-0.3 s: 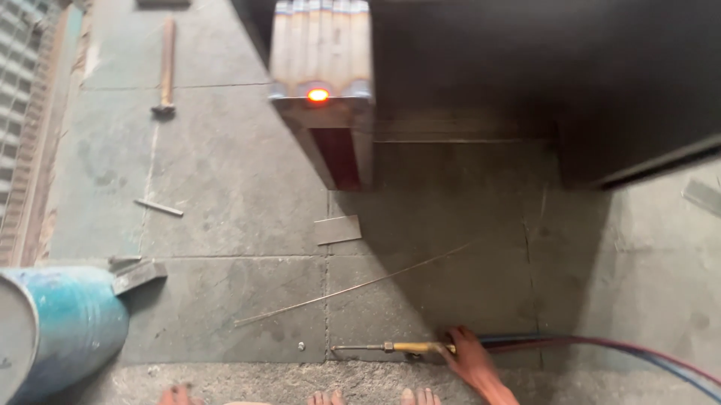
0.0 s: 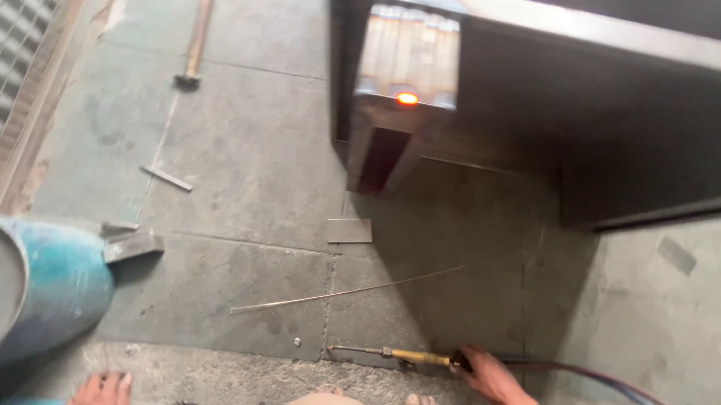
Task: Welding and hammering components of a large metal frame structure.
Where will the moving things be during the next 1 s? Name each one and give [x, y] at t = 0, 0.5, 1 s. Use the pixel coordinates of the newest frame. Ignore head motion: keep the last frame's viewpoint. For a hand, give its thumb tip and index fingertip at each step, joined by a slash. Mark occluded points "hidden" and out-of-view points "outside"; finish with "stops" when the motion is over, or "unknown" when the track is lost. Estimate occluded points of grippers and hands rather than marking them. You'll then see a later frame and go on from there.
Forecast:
brass gas welding torch with hoses: [419, 358] [288, 336] hidden
thin copper filler rod: hidden outside [177, 393]
small dark flat piece: [462, 360] [261, 181] [210, 90]
left hand: [133, 371]/[124, 364] [125, 372]/[126, 364] [308, 207]/[297, 192]
right hand: [456, 363]/[460, 352] [269, 197]/[268, 178] [221, 100]/[210, 90]

